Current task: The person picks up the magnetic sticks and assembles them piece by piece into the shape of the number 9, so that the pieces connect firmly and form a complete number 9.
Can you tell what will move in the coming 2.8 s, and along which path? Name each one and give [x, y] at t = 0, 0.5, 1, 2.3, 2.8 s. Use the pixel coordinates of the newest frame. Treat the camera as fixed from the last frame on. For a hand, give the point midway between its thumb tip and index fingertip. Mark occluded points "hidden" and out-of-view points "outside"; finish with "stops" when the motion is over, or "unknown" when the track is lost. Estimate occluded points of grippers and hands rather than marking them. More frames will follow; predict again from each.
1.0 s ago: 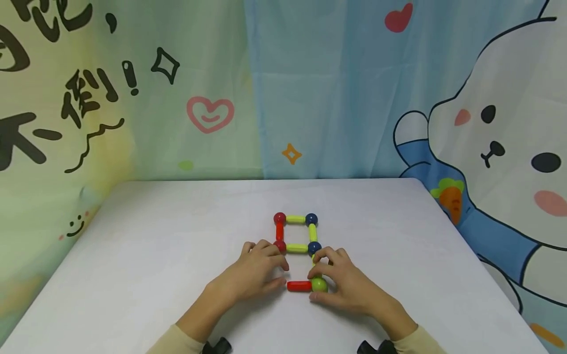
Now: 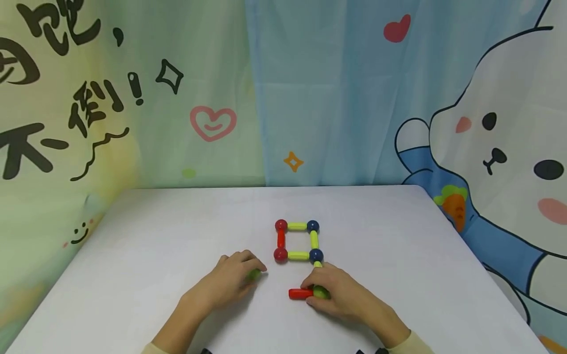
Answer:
green magnetic ball: [253, 274] [258, 278] [269, 285] [280, 290] [280, 291]
left hand: [267, 275] [271, 276] [280, 283] [293, 289] [289, 287]

